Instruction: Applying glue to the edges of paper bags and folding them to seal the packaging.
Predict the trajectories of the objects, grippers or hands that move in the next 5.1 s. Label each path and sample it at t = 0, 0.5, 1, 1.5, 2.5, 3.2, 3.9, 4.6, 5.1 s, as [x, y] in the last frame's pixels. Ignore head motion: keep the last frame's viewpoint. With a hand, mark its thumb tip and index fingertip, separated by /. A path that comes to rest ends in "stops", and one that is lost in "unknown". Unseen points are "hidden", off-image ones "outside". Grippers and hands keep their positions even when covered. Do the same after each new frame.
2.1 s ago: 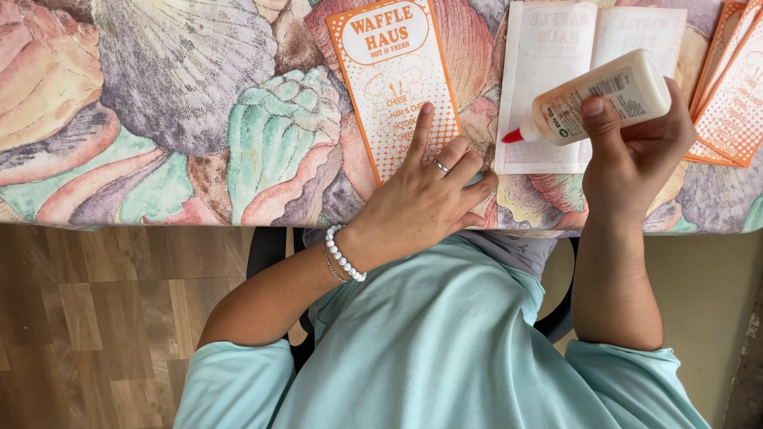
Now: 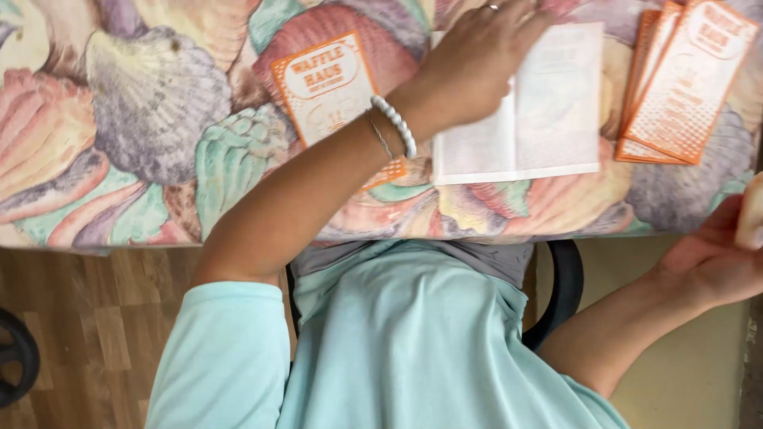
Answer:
white glue bottle with red tip: [751, 214] [716, 184] [739, 195] stops
orange and white Waffle Haus paper bag: [517, 107] [501, 117] [502, 183] [480, 186] [518, 185] [530, 189] [493, 176] [576, 186] [566, 182]
left hand: [489, 64]/[558, 14] [484, 59]/[505, 38] [476, 87]/[491, 120] [458, 205]/[473, 126] [474, 158]/[472, 146] [471, 177]/[475, 170] [412, 160]/[412, 145] [468, 147]/[465, 138] [467, 150]/[459, 137]
right hand: outside [724, 187]/[737, 208] [715, 191]/outside [522, 181]/[562, 81] [568, 164]/[706, 103] [562, 202]/[591, 147] [524, 170]/[596, 102] [638, 181]/[727, 127] [653, 163]/[749, 130]

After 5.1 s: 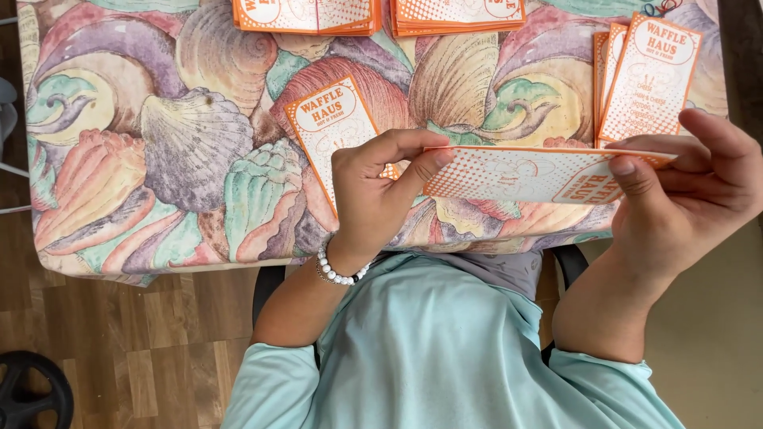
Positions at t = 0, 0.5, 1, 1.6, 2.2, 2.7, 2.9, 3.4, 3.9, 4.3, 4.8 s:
orange and white Waffle Haus paper bag: [536, 174] [528, 182] [518, 168] [472, 168] [467, 169] [458, 164] [441, 150] [485, 197] [432, 161] [463, 167] [487, 199]
left hand: [447, 151]/[440, 141] [443, 154]/[439, 150] [442, 148]/[438, 149] [411, 147]/[407, 152] [383, 145]/[379, 152] [370, 145]/[367, 150] [356, 144]/[355, 153] [424, 166]/[429, 173] [334, 151]/[340, 163] [363, 170]/[365, 172] [385, 188]/[381, 184]
right hand: [615, 156]/[689, 120] [619, 154]/[697, 120] [591, 147]/[646, 108] [613, 123]/[602, 126] [534, 131]/[608, 67] [655, 120]/[706, 97] unknown

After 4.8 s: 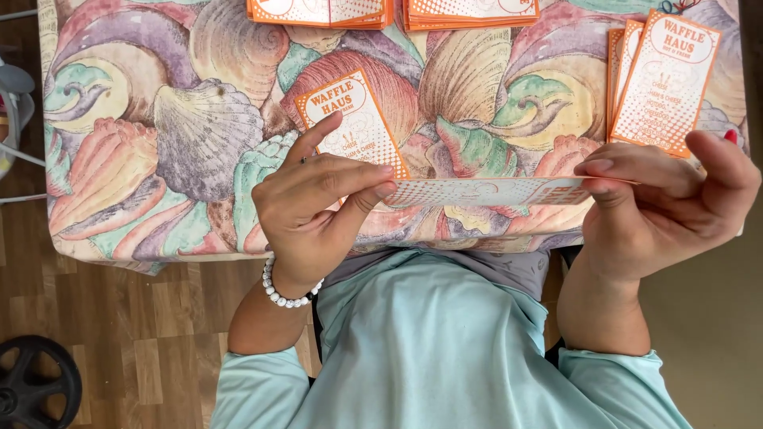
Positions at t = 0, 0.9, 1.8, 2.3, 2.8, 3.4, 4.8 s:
white glue bottle with red tip: [726, 186] [726, 186] [726, 186] [726, 186] [726, 186] [726, 186] [566, 151]
orange and white Waffle Haus paper bag: [495, 192] [501, 187] [512, 173] [511, 177] [539, 194] [668, 90] [652, 105]
orange and white Waffle Haus paper bag: [353, 133] [353, 133] [353, 133] [353, 133] [353, 133] [358, 132] [491, 123]
left hand: [391, 178]/[388, 173] [405, 163]/[402, 155] [504, 153]/[497, 157] [517, 140]/[511, 141] [529, 152]/[529, 159] [420, 198]/[402, 154] [460, 176]/[441, 179]
right hand: [598, 173]/[695, 142] [609, 153]/[693, 134] [569, 147]/[575, 138] [570, 147]/[570, 139] [657, 174]/[657, 129] [726, 68]/[758, 45] [610, 159]/[569, 150]

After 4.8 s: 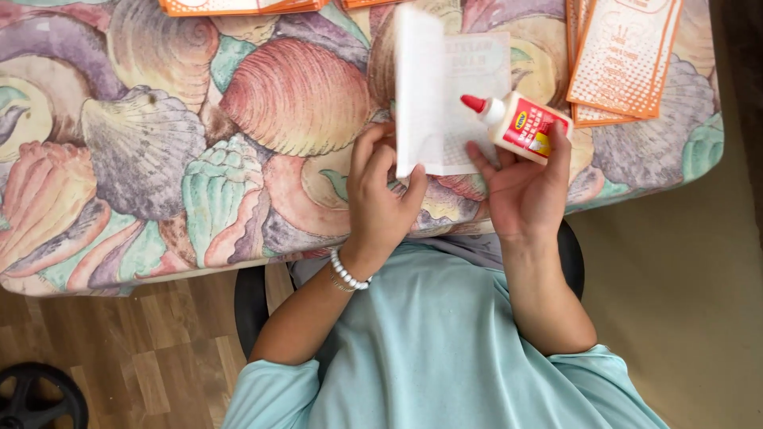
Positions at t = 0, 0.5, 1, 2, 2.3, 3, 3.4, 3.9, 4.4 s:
white glue bottle with red tip: [526, 125] [552, 109] [617, 159] [465, 157] [569, 197] [463, 165] [461, 164] [473, 162] [526, 148]
orange and white Waffle Haus paper bag: [447, 101] [464, 90] stops
left hand: [418, 163]/[398, 169] [414, 199]/[410, 136] [407, 233]/[398, 182] [405, 242]/[403, 188] stops
right hand: [572, 129]/[532, 122] [597, 89]/[555, 80] [515, 174]/[578, 154] [431, 165]/[444, 150] [495, 200]/[481, 169] [431, 175]/[457, 148] [428, 170]/[448, 154] [441, 164]/[464, 149] [507, 146]/[544, 126]

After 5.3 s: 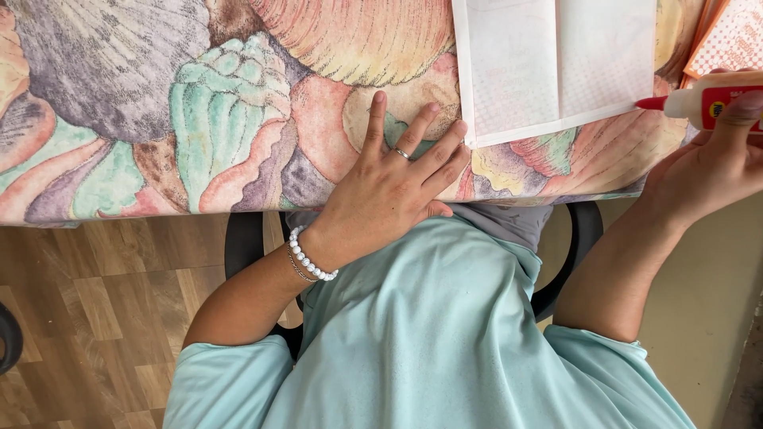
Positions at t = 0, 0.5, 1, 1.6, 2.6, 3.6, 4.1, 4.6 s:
white glue bottle with red tip: [730, 102] [751, 117] [560, 97] [565, 35] outside [752, 94] outside outside
orange and white Waffle Haus paper bag: [557, 42] [557, 42] [557, 42] [557, 42] [557, 42] [557, 42] [553, 34] [543, 144]
left hand: [447, 216]/[464, 148] [446, 217]/[462, 146] [447, 214]/[462, 143] [448, 200]/[447, 143] [436, 176]/[433, 158] outside outside [492, 72]/[551, 89]
right hand: [758, 96]/[757, 87] outside [530, 104]/[544, 86] [532, 35]/outside outside unknown

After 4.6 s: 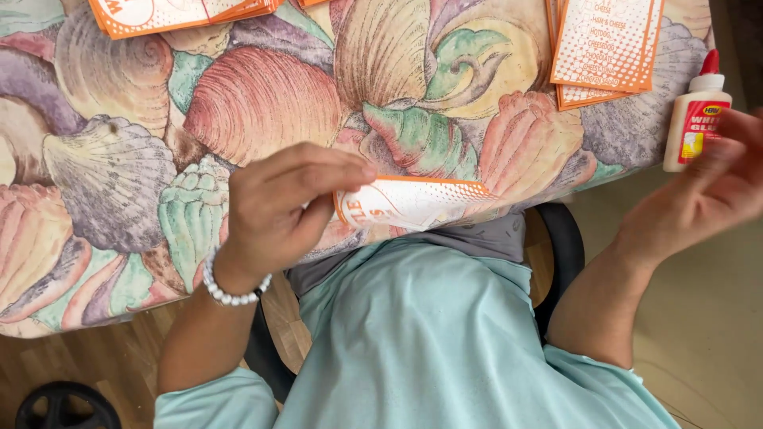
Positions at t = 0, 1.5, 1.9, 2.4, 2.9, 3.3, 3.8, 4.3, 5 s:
orange and white Waffle Haus paper bag: [411, 200] [437, 206] [425, 223] [429, 220] [374, 232] [385, 232] [446, 188] [446, 180] [408, 167]
left hand: [335, 171]/[365, 176] [376, 208]/[376, 196] [374, 218]/[370, 212] [386, 218]/[383, 212] [307, 217]/[306, 213] [321, 223]/[324, 217] [261, 221]/[268, 211] [198, 212]/[323, 156] [222, 253]/[336, 189]
right hand: [719, 141]/[737, 123] [453, 204]/[555, 109] [454, 193]/[561, 107] [436, 223]/[499, 143] [611, 126]/[582, 149] [408, 210]/[454, 129] [480, 137]/[557, 76] [473, 118]/[526, 59] [406, 154]/[392, 142]

